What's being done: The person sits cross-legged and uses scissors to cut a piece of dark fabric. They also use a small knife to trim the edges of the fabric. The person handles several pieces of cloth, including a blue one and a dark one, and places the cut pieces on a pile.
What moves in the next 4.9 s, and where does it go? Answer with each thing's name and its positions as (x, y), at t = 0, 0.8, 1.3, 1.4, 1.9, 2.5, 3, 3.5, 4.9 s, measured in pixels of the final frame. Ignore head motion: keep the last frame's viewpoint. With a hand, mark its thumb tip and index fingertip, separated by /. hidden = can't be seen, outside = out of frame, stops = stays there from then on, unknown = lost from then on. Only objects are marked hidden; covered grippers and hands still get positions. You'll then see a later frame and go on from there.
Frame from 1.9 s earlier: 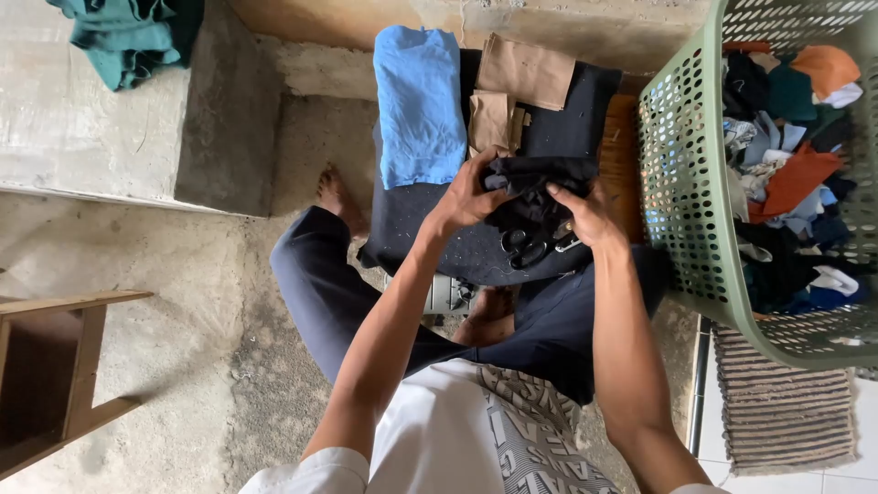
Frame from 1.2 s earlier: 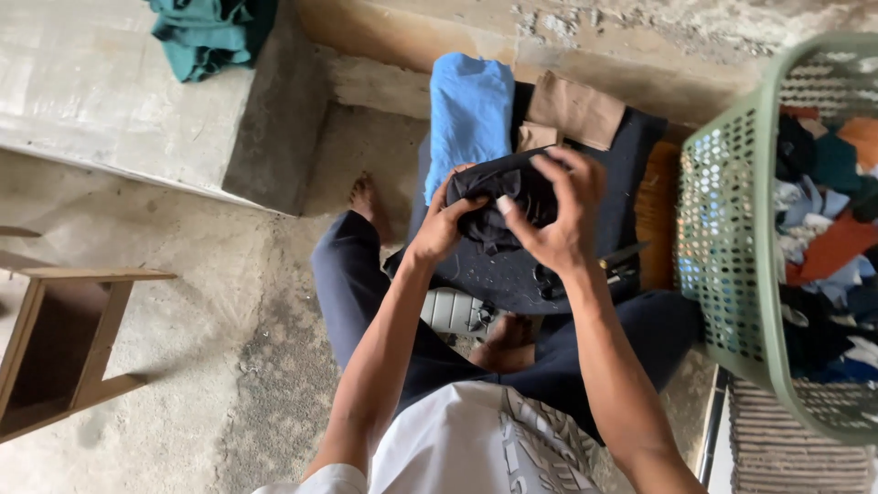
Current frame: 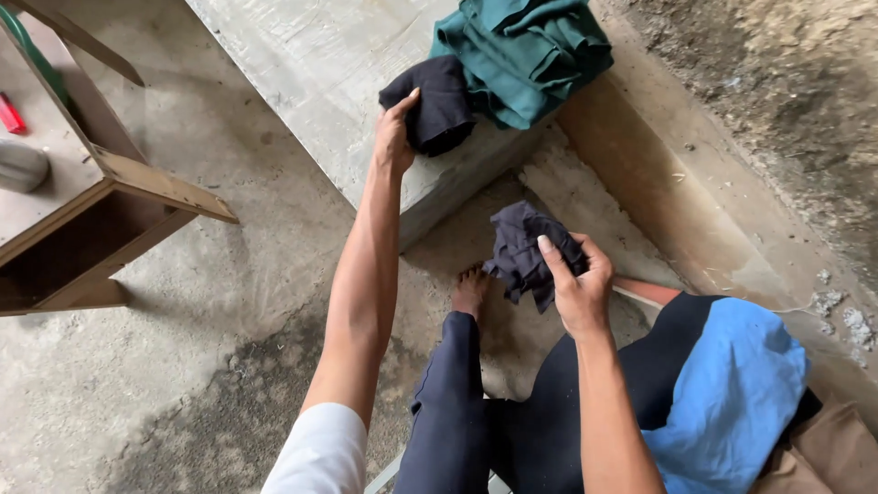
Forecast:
crumpled bunch of black fabric scraps: (532, 251) (750, 425) outside outside outside outside outside outside outside
folded blue cloth: (734, 398) (734, 398) (734, 398) (734, 398) (734, 398) (734, 398) (734, 398) (734, 398) (701, 402)
stack of small tan fabric pieces: (785, 473) (785, 473) (785, 473) (785, 473) (742, 483) (733, 477) outside (851, 462) (850, 468)
left hand: (421, 91)/(420, 84) (546, 201)/(510, 167) outside outside (753, 483)/(774, 437) (740, 481)/(752, 438) outside (824, 458)/(795, 434) (722, 390)/(670, 342)
right hand: (544, 240)/(548, 249) (774, 410)/(780, 411) outside outside outside outside outside outside outside

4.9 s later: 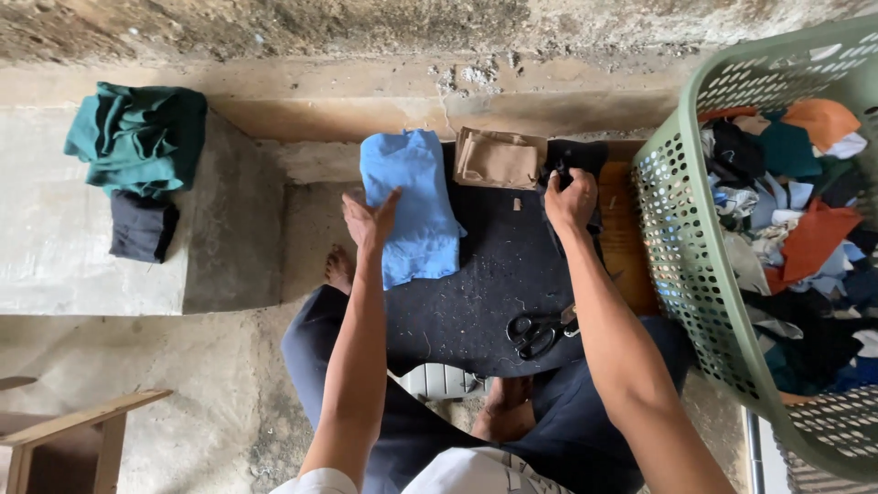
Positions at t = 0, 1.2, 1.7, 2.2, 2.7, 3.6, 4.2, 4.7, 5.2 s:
crumpled bunch of black fabric scraps: (560, 176) (578, 196) (578, 196) (578, 196) (578, 196) (562, 169) (528, 184) (427, 165) (429, 164)
folded blue cloth: (410, 206) (133, 283) (152, 284) stops
left hand: (399, 191)/(361, 196) (95, 291)/(83, 310) (120, 287)/(118, 298) (238, 242)/(212, 241) (485, 302)/(472, 285) (576, 185)/(553, 190) (531, 176)/(510, 199) (411, 166)/(393, 164) (400, 162)/(378, 163)
right hand: (558, 173)/(568, 172) (505, 193)/(511, 189) (514, 196)/(521, 195) (556, 232)/(561, 224) (579, 315)/(589, 305) (580, 318)/(586, 312) (580, 306)/(584, 301) (592, 306)/(597, 298) (786, 231)/(797, 225)

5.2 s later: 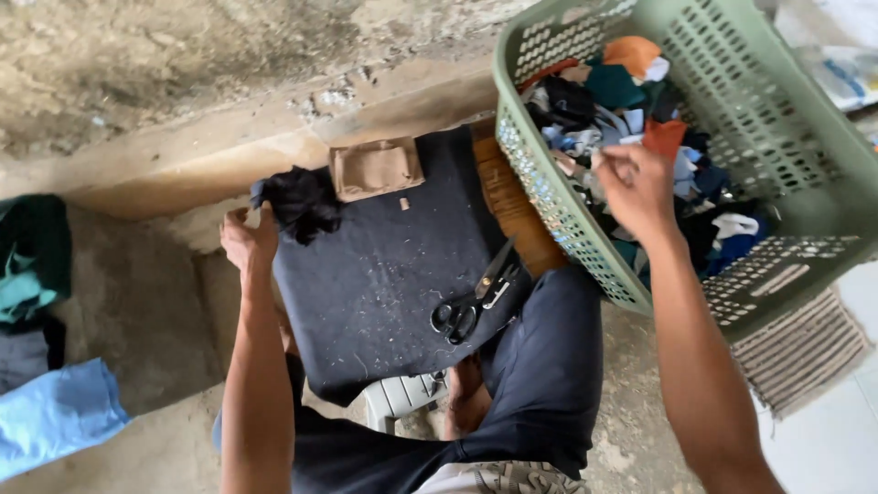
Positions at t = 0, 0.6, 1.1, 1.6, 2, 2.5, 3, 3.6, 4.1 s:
long dark fabric piece: (567, 103) (557, 97) (620, 69) (615, 82) (434, 203) (361, 311) (379, 333) (408, 313) (363, 368)
left hand: (266, 204)/(245, 211) (396, 262)/(381, 254) (444, 234)/(435, 226) (530, 156)/(528, 158) (359, 209)/(335, 258) (312, 285)/(328, 308) (294, 291)/(293, 338) (299, 327)/(303, 328) (331, 345)/(314, 377)
right hand: (593, 162)/(601, 154) (570, 101)/(567, 103) (668, 19)/(656, 49) (725, 7)/(720, 54) (564, 119)/(591, 159) (388, 304)/(396, 271) (440, 295)/(441, 296) (449, 261)/(434, 242) (433, 268)/(443, 230)

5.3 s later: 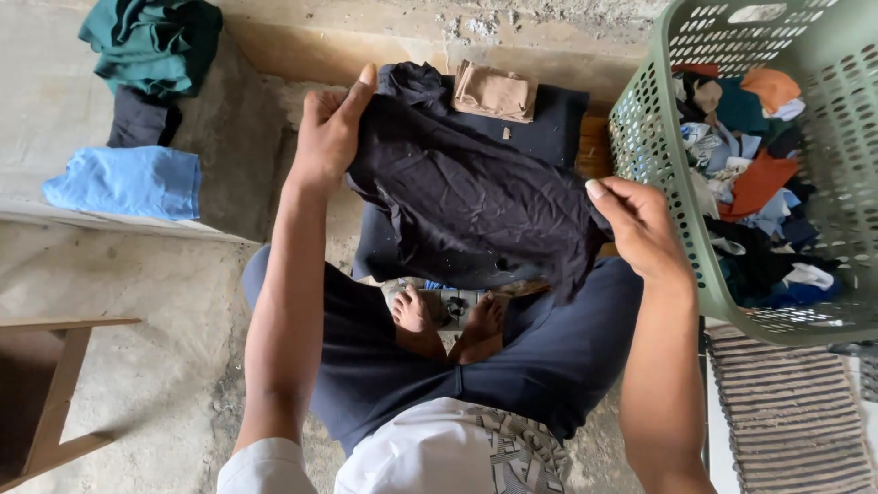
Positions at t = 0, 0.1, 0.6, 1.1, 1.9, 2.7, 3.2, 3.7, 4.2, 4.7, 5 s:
long dark fabric piece: (473, 196) (475, 197) (454, 185) (477, 213) (500, 220) (490, 205) (454, 113) (443, 103) (448, 114) (488, 188) (485, 238)
left hand: (376, 71)/(341, 132) (371, 66)/(337, 128) (341, 81)/(308, 133) (345, 116)/(340, 155) (469, 198)/(467, 153) (489, 140)/(493, 143) (449, 20)/(442, 38) outside (296, 22)/(307, 37) (400, 102)/(382, 66) (516, 206)/(524, 174)
right hand: (590, 188)/(591, 213) (600, 186)/(616, 218) (582, 203)/(614, 233) (605, 202)/(611, 221) (564, 201)/(564, 205) (526, 226)/(537, 235) (483, 245)/(480, 227) (518, 163)/(517, 164) (588, 156)/(595, 151) (547, 167)/(556, 153) (499, 176)/(520, 169)

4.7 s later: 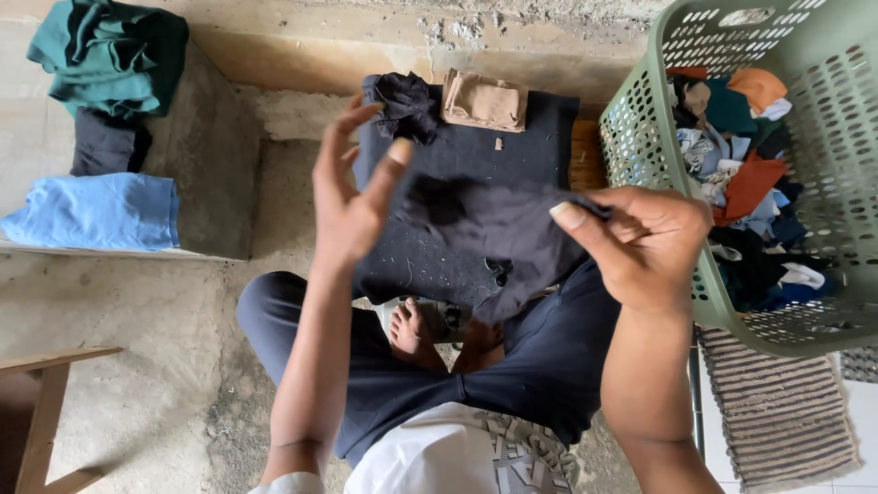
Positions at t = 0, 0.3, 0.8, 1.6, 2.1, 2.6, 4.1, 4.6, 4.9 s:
long dark fabric piece: (501, 233) (504, 293) (494, 268) (461, 243) (453, 220) (463, 228) (498, 265) (497, 254) (497, 261)
left hand: (404, 150)/(380, 105) (539, 265)/(545, 227) (522, 224)/(536, 222) (492, 186)/(502, 176) (454, 169)/(461, 165) (470, 183)/(482, 178) (517, 220)/(533, 216) (524, 254)/(522, 223) (524, 243)/(521, 223)
right hand: (563, 210)/(573, 197) (514, 223)/(536, 216) (540, 227)/(569, 207) (551, 192)/(549, 186) (545, 263)/(550, 270) (552, 248)/(549, 258) (531, 255)/(558, 247) (527, 248)/(545, 245) (542, 249)/(542, 244)

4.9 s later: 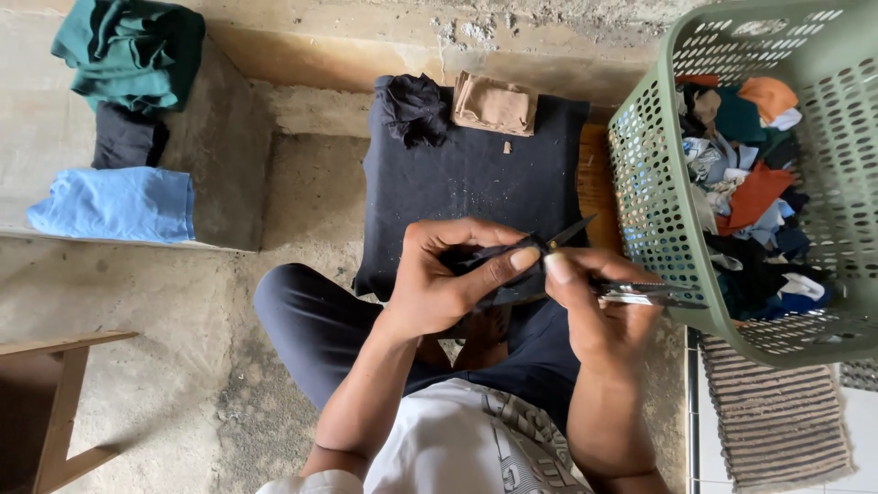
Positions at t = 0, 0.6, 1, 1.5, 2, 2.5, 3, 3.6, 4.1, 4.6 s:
long dark fabric piece: (505, 272) (511, 264) (496, 264) (482, 302) (489, 291) (487, 292) (484, 291) (490, 291) (509, 275) (504, 275)
small metal thread snips: (642, 294) (557, 263) (523, 275) (533, 307) (472, 299) (444, 292) (440, 293) (486, 290) (503, 288) (485, 314)
left hand: (531, 258)/(528, 239) (526, 238)/(522, 216) (529, 253)/(536, 228) (526, 295)/(534, 282) (540, 305)/(550, 287) (538, 307)/(549, 293) (536, 307)/(547, 293) (535, 301)/(548, 284) (529, 265)/(540, 246) (523, 258)/(528, 244)
right hand: (547, 260)/(547, 255) (605, 312)/(576, 245) (523, 289)/(528, 277) (637, 282)/(612, 261) (610, 297)/(600, 268) (602, 294)/(587, 267) (598, 284)/(589, 261) (620, 296)/(606, 269) (585, 298)/(589, 265) (515, 296)/(538, 240)

